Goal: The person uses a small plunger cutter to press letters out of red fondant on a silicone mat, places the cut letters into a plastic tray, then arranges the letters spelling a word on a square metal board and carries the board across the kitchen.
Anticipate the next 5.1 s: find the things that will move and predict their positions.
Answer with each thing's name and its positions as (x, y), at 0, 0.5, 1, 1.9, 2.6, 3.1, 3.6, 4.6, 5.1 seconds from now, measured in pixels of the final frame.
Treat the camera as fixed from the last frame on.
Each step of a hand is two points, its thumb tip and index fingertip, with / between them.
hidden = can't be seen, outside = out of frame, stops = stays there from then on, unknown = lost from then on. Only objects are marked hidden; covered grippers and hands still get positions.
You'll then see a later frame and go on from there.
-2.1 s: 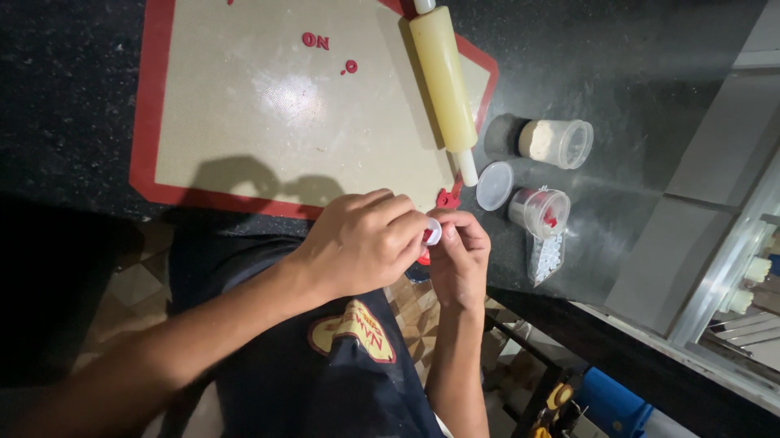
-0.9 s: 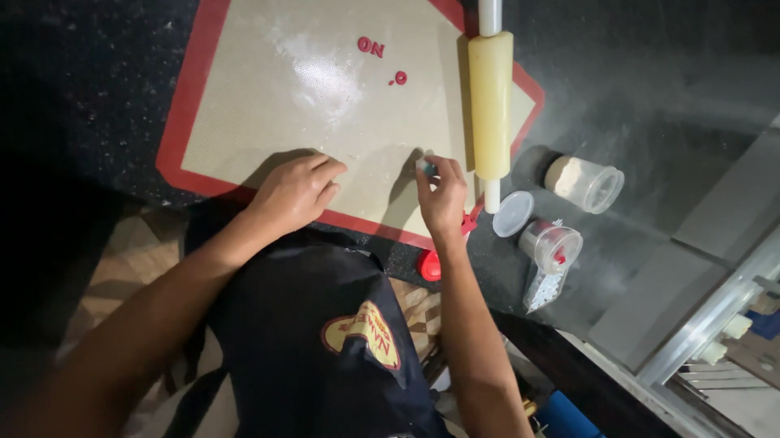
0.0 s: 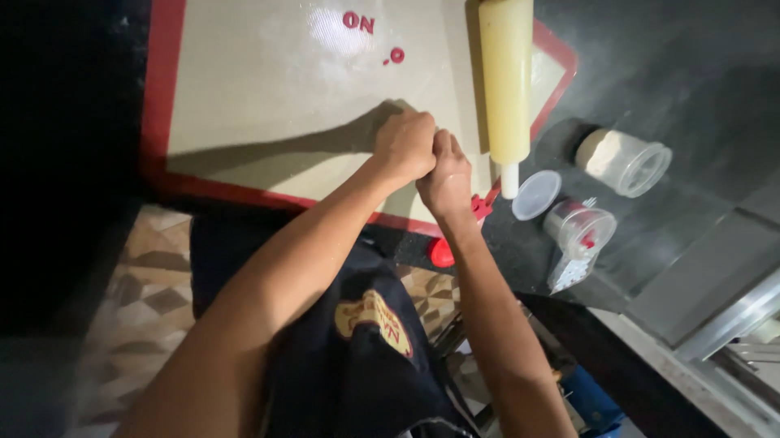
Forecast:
small white and teal plunger cutter: (431, 148) (440, 147) (449, 146) (469, 250) (454, 265) (449, 261) (446, 258) (426, 150) (436, 48)
red fondant letter E: hidden hidden hidden (472, 249) (456, 264) (447, 261) (445, 260) hidden hidden
left hand: (427, 151)/(423, 144) (431, 146)/(425, 138) (406, 146)/(406, 138) (452, 270)/(457, 244) (447, 290)/(453, 267) (442, 275)/(446, 261) (427, 259)/(433, 249) (428, 151)/(421, 149) (437, 56)/(426, 27)
right hand: (421, 156)/(431, 145) (424, 153)/(434, 139) (436, 151)/(440, 143) (485, 253)/(468, 238) (473, 266)/(459, 239) (463, 261)/(458, 235) (461, 261)/(455, 235) (424, 171)/(437, 147) (440, 69)/(443, 49)

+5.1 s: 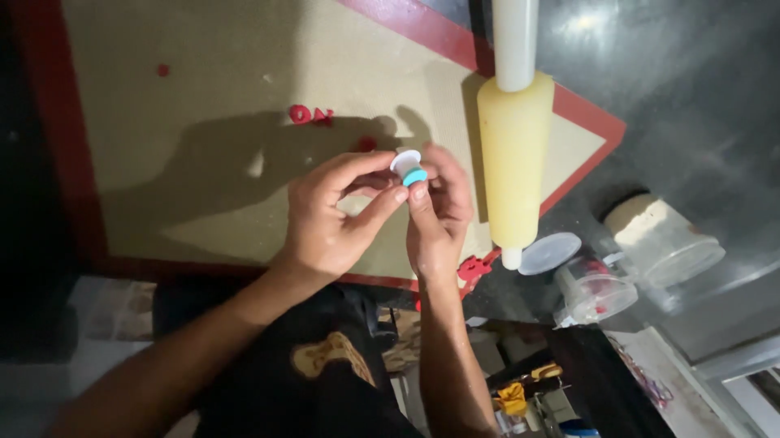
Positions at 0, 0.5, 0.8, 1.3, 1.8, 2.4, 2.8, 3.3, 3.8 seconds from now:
small white and teal plunger cutter: (409, 168) (422, 180) (368, 161) (363, 159) (358, 141) (354, 143) (352, 145) (359, 181) (281, 202)
left hand: (402, 192)/(391, 155) (383, 203)/(383, 168) (357, 189)/(345, 136) (346, 177)/(339, 136) (346, 160)/(333, 115) (343, 158)/(331, 120) (339, 159)/(331, 124) (346, 197)/(339, 154) (282, 217)/(271, 183)
right hand: (415, 186)/(427, 154) (439, 183)/(439, 169) (384, 184)/(394, 170) (372, 181)/(383, 146) (369, 161)/(374, 129) (364, 161)/(365, 128) (361, 163)/(360, 134) (359, 200)/(385, 169) (373, 184)/(389, 157)

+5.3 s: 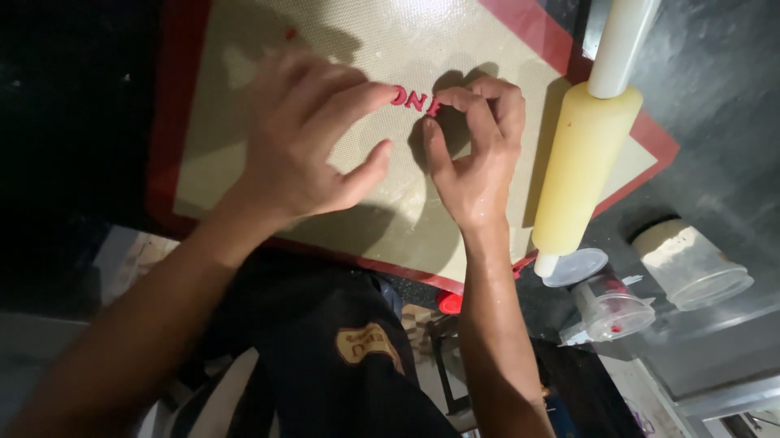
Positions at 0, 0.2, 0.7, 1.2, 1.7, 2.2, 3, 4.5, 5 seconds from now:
red fondant letter E: (435, 106) (434, 107) (432, 102) (433, 101) (433, 101) (435, 105) (434, 107) (414, 113) (414, 113)
red fondant letter N: (417, 101) (417, 101) (417, 101) (417, 100) (419, 101) (419, 102) (401, 101) stops
red fondant letter O: (399, 96) (399, 96) hidden hidden hidden hidden (395, 100) (379, 103) (379, 103)
left hand: (385, 141)/(382, 93) (395, 122)/(408, 83) (392, 109)/(407, 86) (394, 107)/(402, 96) (396, 110)/(397, 101) (397, 107)/(396, 99) (382, 113)/(391, 95) (388, 116)/(391, 94) (368, 425)/(391, 392)
right hand: (428, 127)/(444, 102) (430, 124)/(446, 99) (430, 112)/(444, 91) (429, 112)/(442, 87) (428, 111)/(442, 87) (428, 111)/(440, 87) (430, 123)/(443, 96) (438, 142)/(458, 121) (387, 335)/(345, 288)

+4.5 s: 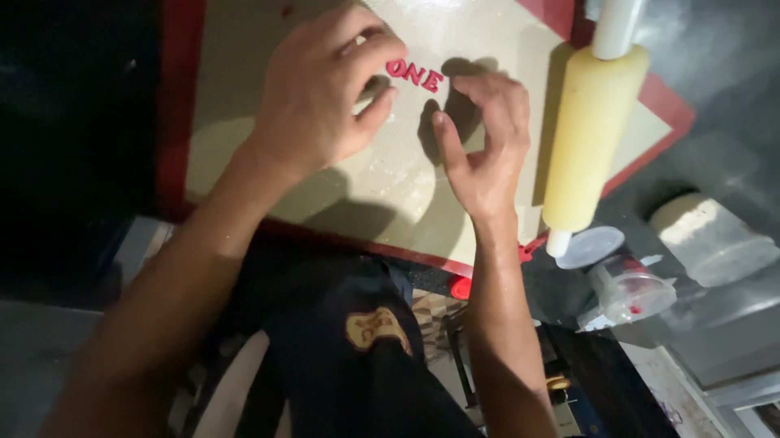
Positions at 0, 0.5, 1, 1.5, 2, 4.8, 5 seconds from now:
long metal spatula: hidden hidden hidden outside outside (449, 240) (421, 226)
square metal board: hidden hidden hidden outside outside hidden (129, 288)
left hand: (387, 94)/(388, 69) (382, 399)/(402, 364) (209, 361)/(209, 349) (93, 378)/(82, 367) outside/(28, 269) unknown
right hand: (439, 118)/(457, 95) (396, 311)/(353, 267) (316, 358)/(309, 329) (365, 159)/(364, 142) (145, 309)/(130, 289) (439, 251)/(446, 237) (415, 244)/(425, 226)

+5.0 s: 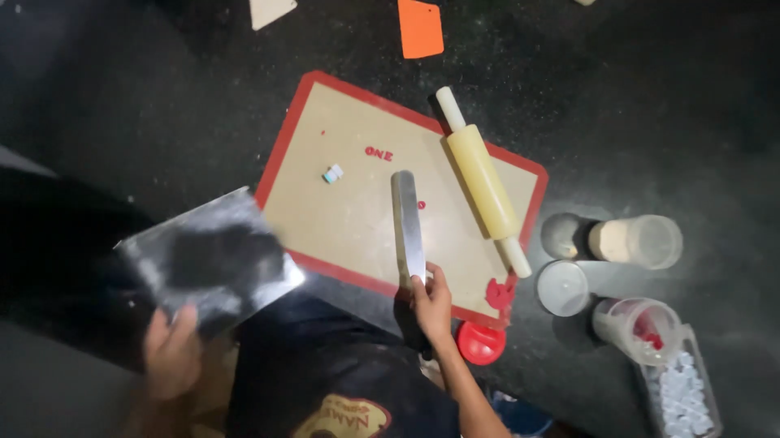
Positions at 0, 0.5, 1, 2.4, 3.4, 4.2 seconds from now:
red fondant letter E: (388, 156) (388, 156) (388, 156) (383, 149) (383, 151) (365, 155)
long metal spatula: (411, 237) (389, 209) (385, 203) (385, 193) (384, 198) (372, 187)
square metal board: (210, 268) (238, 153) (262, 125) stops
left hand: (194, 317)/(195, 294) (209, 164)/(207, 166) (271, 134)/(267, 120) (376, 154)/(382, 141) (376, 155)/(381, 140) (335, 127)/(338, 107)
right hand: (415, 276)/(420, 265) (378, 258)/(397, 243) (368, 256)/(389, 246) (371, 248)/(390, 239) (374, 254)/(392, 244) (372, 248)/(387, 233)

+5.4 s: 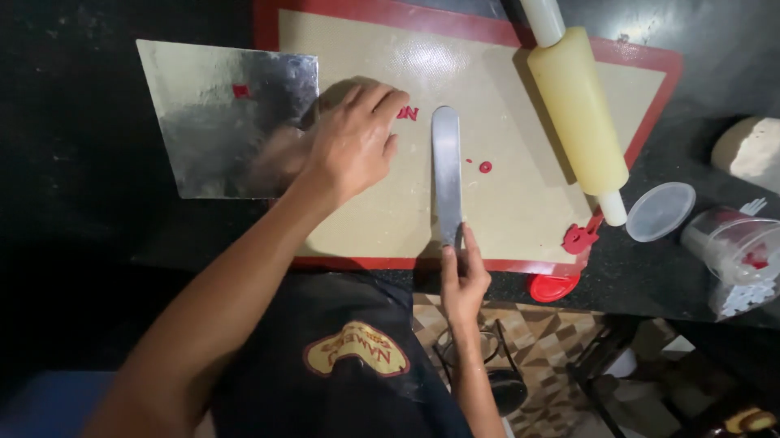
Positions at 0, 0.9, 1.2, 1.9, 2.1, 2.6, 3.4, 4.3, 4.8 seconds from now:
red fondant letter N: (411, 114) (404, 120) (404, 121) (401, 121) (400, 119) (392, 124) (333, 106) (191, 112) (191, 112)
red fondant letter O: (401, 113) hidden hidden hidden (390, 116) (381, 120) (317, 101) (140, 126) hidden
long metal spatula: (448, 185) (426, 185) (428, 194) (420, 190) (419, 184) (417, 189) (382, 163) (416, 168) (350, 163)
left hand: (392, 139)/(401, 99) (394, 136)/(402, 106) (397, 136)/(401, 116) (400, 131)/(399, 118) (396, 132)/(398, 104) (388, 135)/(391, 102) (227, 144)/(211, 113) (153, 144)/(122, 107) (154, 128)/(147, 102)
right hand: (449, 249)/(466, 225) (430, 250)/(446, 225) (433, 257)/(450, 234) (429, 251)/(443, 225) (429, 246)/(442, 220) (429, 250)/(442, 223) (422, 221)/(426, 189) (419, 239)/(440, 203) (339, 191)/(350, 160)

